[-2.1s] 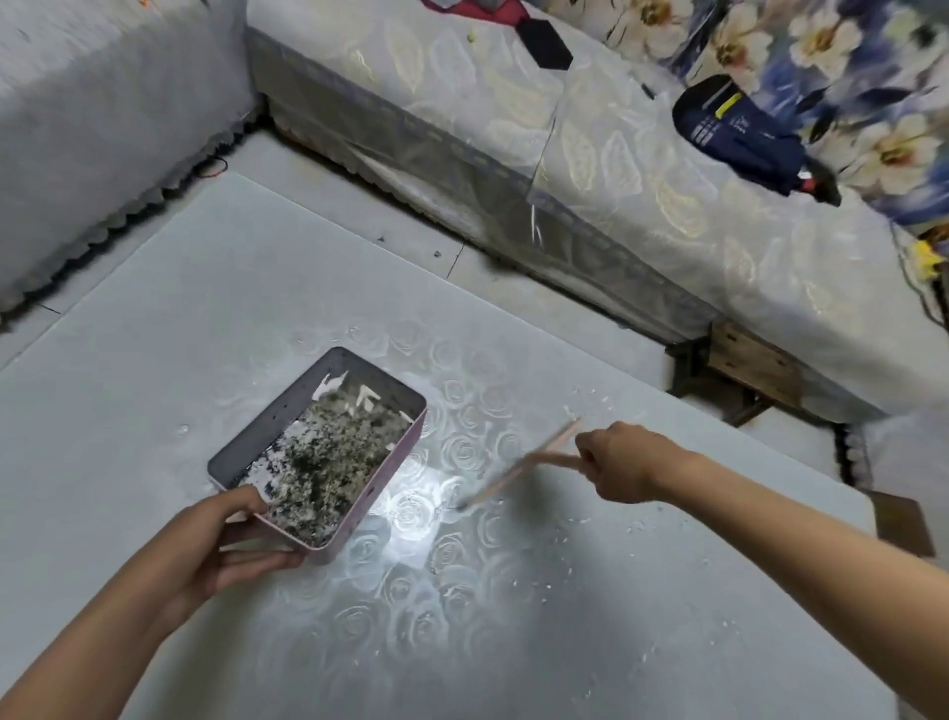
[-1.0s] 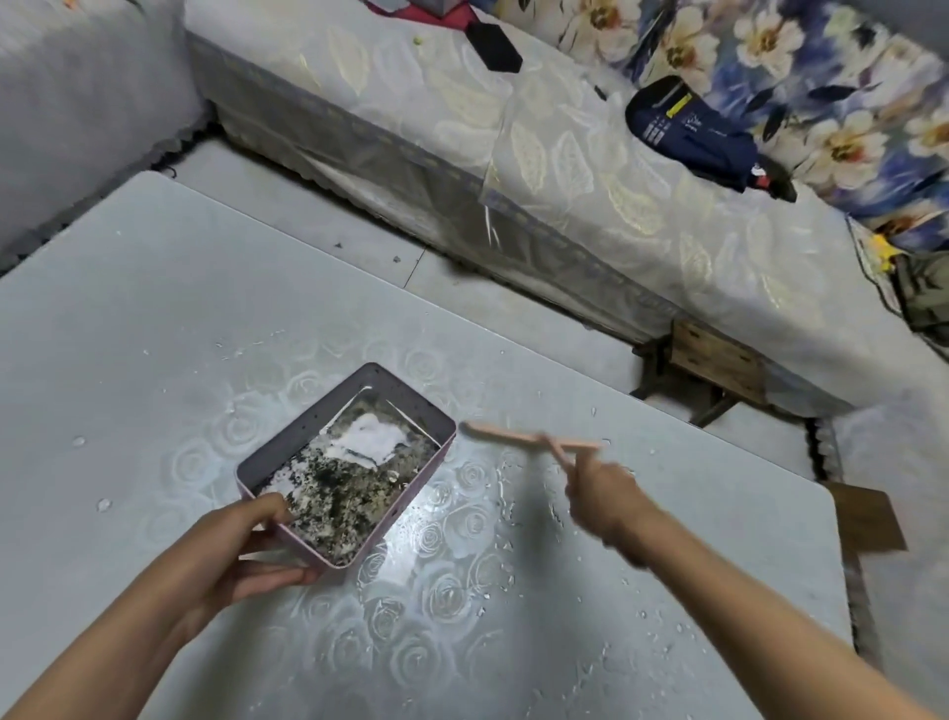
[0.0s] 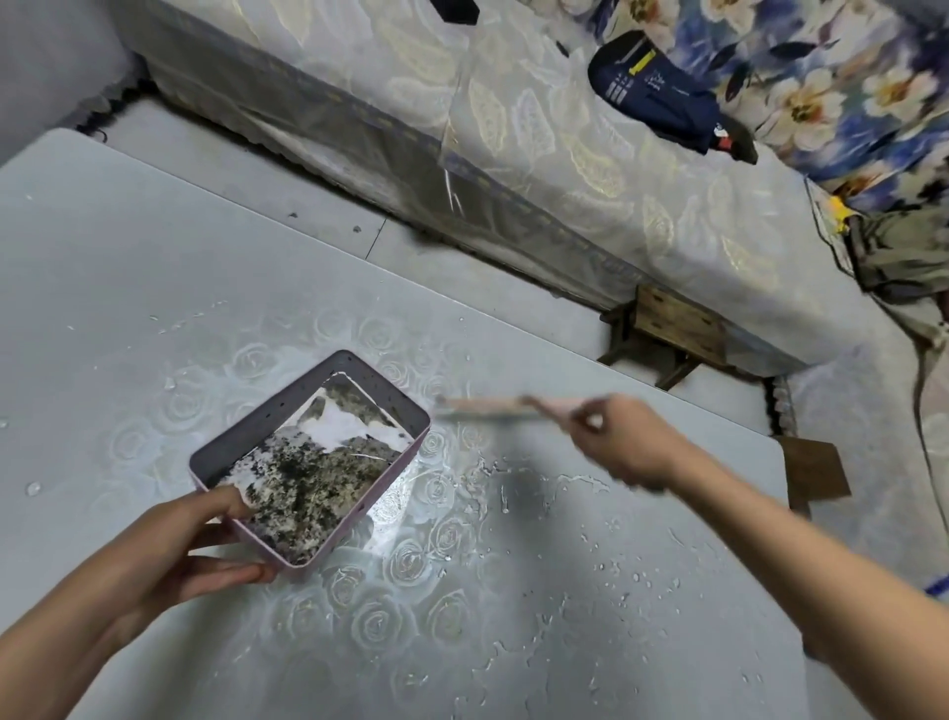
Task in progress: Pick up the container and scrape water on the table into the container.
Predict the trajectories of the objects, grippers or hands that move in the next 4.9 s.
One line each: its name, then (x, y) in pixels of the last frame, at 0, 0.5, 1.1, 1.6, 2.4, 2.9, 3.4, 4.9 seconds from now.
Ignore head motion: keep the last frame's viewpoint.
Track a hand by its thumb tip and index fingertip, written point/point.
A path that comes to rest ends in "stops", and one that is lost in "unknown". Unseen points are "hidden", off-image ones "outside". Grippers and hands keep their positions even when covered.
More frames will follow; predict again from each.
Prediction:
pink rectangular tin container: (313, 459) (280, 469) (229, 454) (140, 444) outside outside outside outside
pink squeegee: (537, 405) (494, 421) (434, 300) (248, 289) (160, 412) outside outside (283, 547)
left hand: (245, 522)/(257, 519) (208, 532)/(221, 527) (156, 517)/(179, 505) (46, 515)/(67, 477) outside outside outside outside
right hand: (546, 399)/(574, 437) (522, 441)/(532, 456) (444, 301)/(467, 319) (284, 302)/(293, 303) (181, 405)/(205, 409) outside outside (348, 579)/(347, 567)

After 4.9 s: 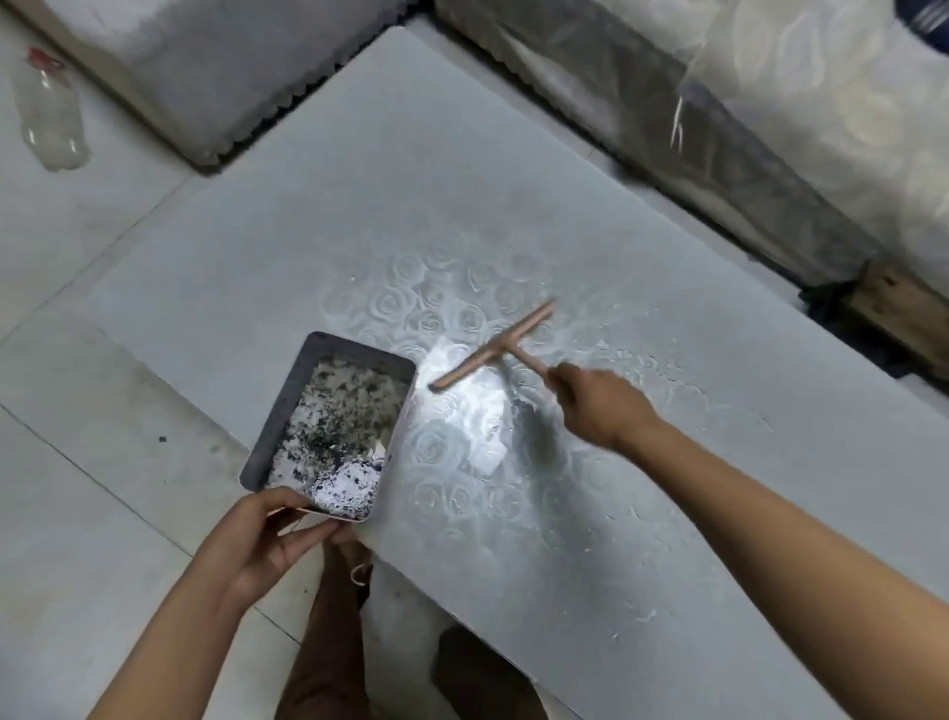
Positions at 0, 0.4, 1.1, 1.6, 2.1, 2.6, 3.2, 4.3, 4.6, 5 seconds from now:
pink rectangular tin container: (331, 428) (403, 452) (503, 461) (543, 485) (568, 499) (668, 559) (756, 632) (792, 582) (787, 545) (806, 538)
pink squeegee: (516, 350) (655, 491) (684, 452) (804, 697) (789, 701) outside outside (948, 640) (926, 608) outside
left hand: (311, 510)/(319, 488) (391, 537)/(397, 512) (478, 539)/(489, 524) (506, 559)/(518, 551) (529, 570)/(542, 558) (642, 646)/(643, 622) outside/(741, 705) (773, 664)/(786, 654) (777, 623)/(782, 610) (812, 617)/(819, 604)
right hand: (558, 385)/(553, 382) (725, 554)/(701, 524) (704, 516)/(689, 501) outside outside outside outside outside outside outside

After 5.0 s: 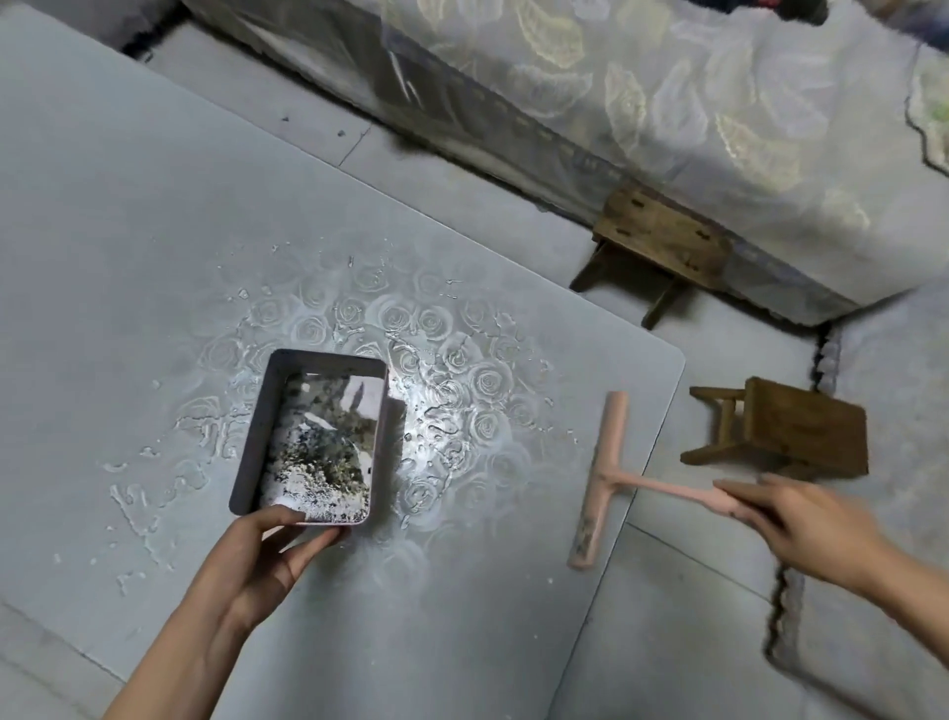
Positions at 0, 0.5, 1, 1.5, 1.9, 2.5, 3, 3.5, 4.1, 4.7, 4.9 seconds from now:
pink rectangular tin container: (311, 438) (319, 456) (260, 451) (181, 468) (142, 526) (99, 562) (126, 542) (174, 492) (146, 454) (92, 454) (66, 469)
pink squeegee: (630, 480) (555, 383) (469, 355) (365, 415) (456, 452) (422, 478) (551, 400) (392, 356) (347, 306) (288, 299) (360, 265)
left hand: (309, 524)/(319, 508) (336, 537)/(344, 512) (284, 537)/(287, 512) (198, 557)/(207, 528) (185, 607)/(188, 576) (143, 646)/(150, 613) (167, 626)/(179, 588) (221, 562)/(227, 538) (195, 515)/(206, 493) (145, 504)/(154, 480) (120, 521)/(134, 495)
right hand: (724, 496)/(704, 472) (648, 391)/(628, 379) (545, 329)/(532, 329) (452, 391)/(436, 387) (511, 459)/(491, 427) (468, 488)/(458, 459) (628, 416)/(621, 397) (469, 321)/(459, 320) (413, 249)/(399, 250) (346, 226)/(326, 229) (385, 207)/(378, 216)

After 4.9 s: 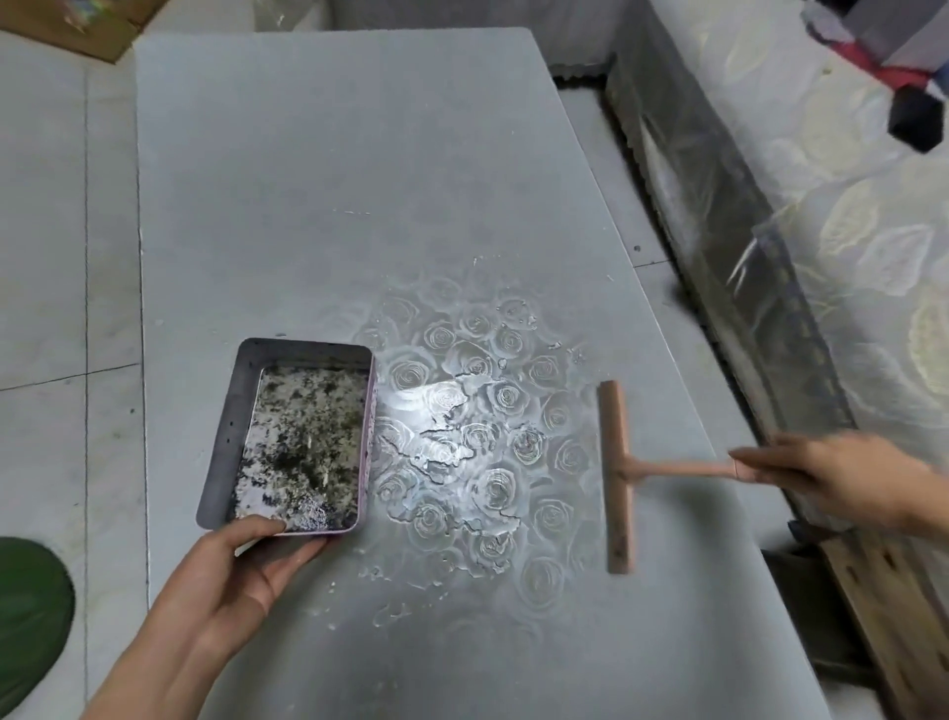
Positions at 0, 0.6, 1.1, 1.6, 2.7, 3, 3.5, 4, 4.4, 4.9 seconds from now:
pink rectangular tin container: (289, 436) (198, 465) (142, 559) (201, 702) outside outside outside outside outside outside
pink squeegee: (648, 468) (565, 541) (498, 568) outside outside outside outside outside outside (401, 671)
left hand: (288, 534)/(307, 496) (191, 569)/(209, 531) (120, 691)/(130, 658) outside outside outside outside outside outside outside
right hand: (739, 464)/(703, 441) (653, 576)/(630, 531) (586, 659)/(573, 626) outside outside outside outside outside outside outside/(442, 706)

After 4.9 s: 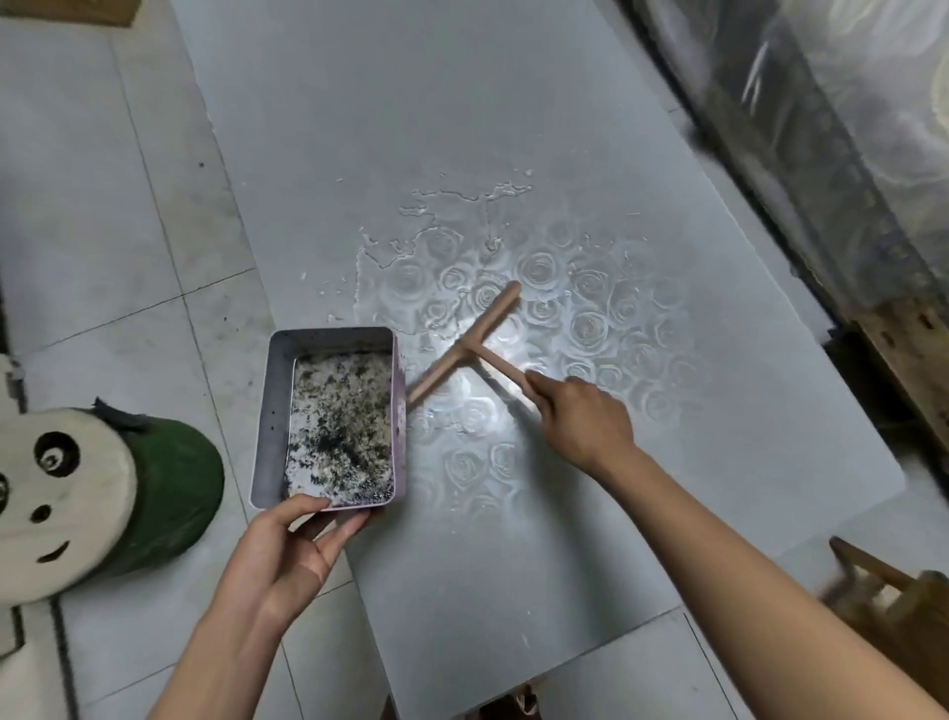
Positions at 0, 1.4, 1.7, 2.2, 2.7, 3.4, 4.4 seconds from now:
pink rectangular tin container: (329, 419) (176, 389) (187, 380) (246, 353) (245, 346) (244, 329) (241, 327)
pink squeegee: (486, 355) (437, 351) (466, 325) (448, 326) (420, 281) (330, 275) (323, 254)
left hand: (334, 511)/(343, 470) (206, 463)/(204, 452) (222, 439)/(223, 427) (257, 410)/(242, 415) (263, 396)/(235, 398) (260, 379)/(220, 382) (263, 379)/(231, 373)
right hand: (528, 394)/(521, 383) (499, 376)/(493, 360) (537, 348)/(526, 332) (534, 338)/(513, 317) (484, 262)/(480, 258) (402, 244)/(384, 237) (391, 225)/(371, 217)

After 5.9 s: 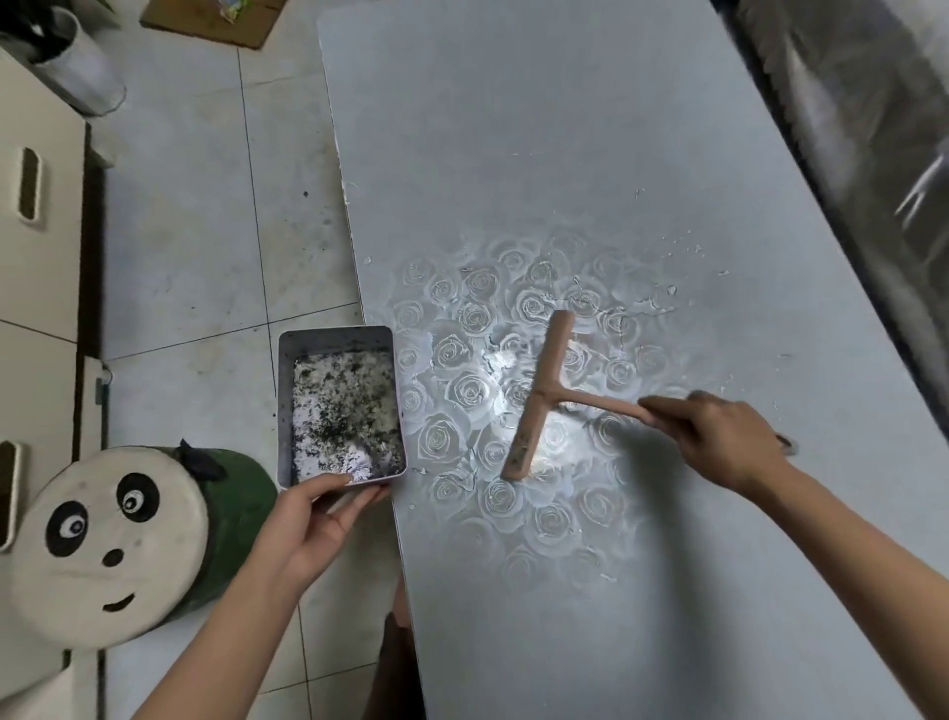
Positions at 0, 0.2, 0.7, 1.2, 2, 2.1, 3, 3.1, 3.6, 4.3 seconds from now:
pink rectangular tin container: (341, 407) (354, 397) (408, 338) (481, 315) (555, 290) (556, 284) (442, 290) (412, 294) (294, 322) (328, 337)
pink squeegee: (571, 395) (644, 360) (747, 365) (861, 409) (767, 331) (708, 310) (701, 299) (633, 308) (633, 309) (511, 312)
left hand: (358, 484)/(363, 475) (370, 477)/(373, 463) (422, 414)/(425, 391) (489, 390)/(492, 374) (556, 359)/(553, 345) (558, 355)/(556, 340) (447, 359)/(447, 341) (422, 363)/(426, 346) (308, 386)/(306, 378) (339, 389)/(302, 382)
right hand: (661, 415)/(643, 399) (763, 395)/(742, 380) (857, 368)/(837, 365) outside (852, 355)/(825, 348) (797, 321)/(772, 322) (788, 276)/(754, 270) (729, 292)/(694, 286) (716, 288)/(695, 284) (595, 312)/(580, 302)

